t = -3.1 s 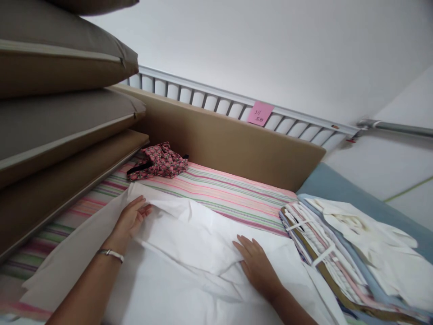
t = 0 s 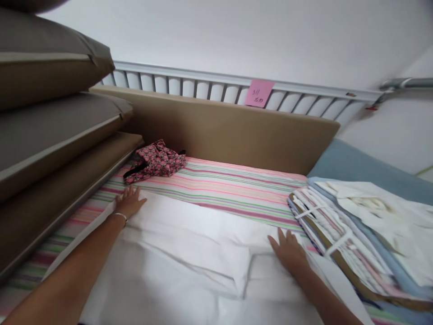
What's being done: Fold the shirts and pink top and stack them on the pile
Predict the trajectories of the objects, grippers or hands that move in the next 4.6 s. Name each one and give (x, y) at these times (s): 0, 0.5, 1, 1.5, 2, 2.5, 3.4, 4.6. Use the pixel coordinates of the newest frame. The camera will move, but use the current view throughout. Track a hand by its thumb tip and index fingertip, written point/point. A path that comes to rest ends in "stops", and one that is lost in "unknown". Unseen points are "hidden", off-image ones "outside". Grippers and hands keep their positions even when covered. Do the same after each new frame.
white shirt: (203, 271) (220, 288) (222, 289) (229, 286) (225, 277) (211, 270) (201, 266) (213, 281)
left hand: (145, 199)/(140, 188) (186, 284)/(192, 267) (239, 284)/(234, 281) (221, 271)/(226, 273) (210, 285)/(216, 266) (219, 302)/(227, 269) (219, 275)/(222, 257) (200, 306)/(207, 305)
right hand: (273, 238)/(274, 231) (288, 302)/(276, 285) (294, 321)/(279, 293) (285, 264)/(265, 247) (278, 259)/(263, 250) (238, 226)/(230, 220) (231, 213)/(228, 214) (218, 255)/(218, 230)

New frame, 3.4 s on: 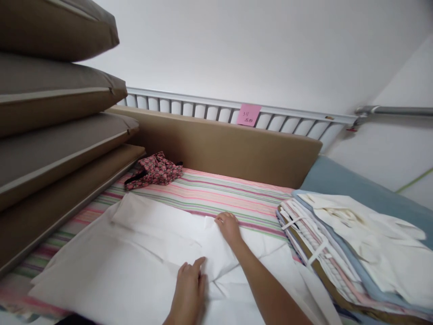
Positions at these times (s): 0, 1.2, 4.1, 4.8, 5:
white shirt: (186, 266) (195, 279) (196, 280) (194, 279) (189, 272)
left hand: (201, 274)/(206, 259) (179, 296)/(185, 296) (58, 255)/(55, 258) (156, 273)/(159, 253) (182, 300)/(188, 274)
right hand: (218, 220)/(216, 221) (202, 257)/(206, 235) (278, 317)/(276, 294) (254, 296)/(259, 278) (255, 295)/(262, 278)

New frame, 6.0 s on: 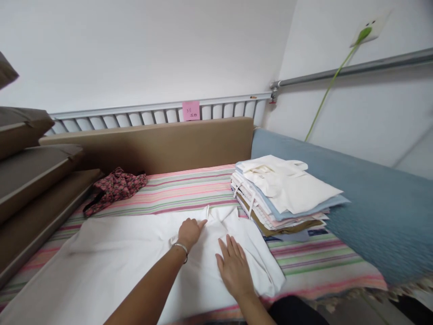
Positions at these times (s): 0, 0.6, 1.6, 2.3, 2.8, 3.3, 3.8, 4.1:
white shirt: (159, 262) (155, 272) (151, 269) (151, 270) (152, 269) (134, 278) (151, 267) (154, 270)
left hand: (204, 225)/(199, 225) (183, 223)/(182, 226) (177, 272)/(175, 275) (167, 297)/(171, 259) (153, 287)/(160, 260) (155, 260)/(155, 238) (150, 274)/(149, 249) (145, 276)/(141, 252)
right hand: (218, 255)/(219, 239) (218, 256)/(220, 240) (221, 256)/(221, 244) (232, 255)/(226, 240) (233, 285)/(222, 278) (229, 295)/(220, 285) (261, 272)/(252, 269) (240, 273)/(232, 263)

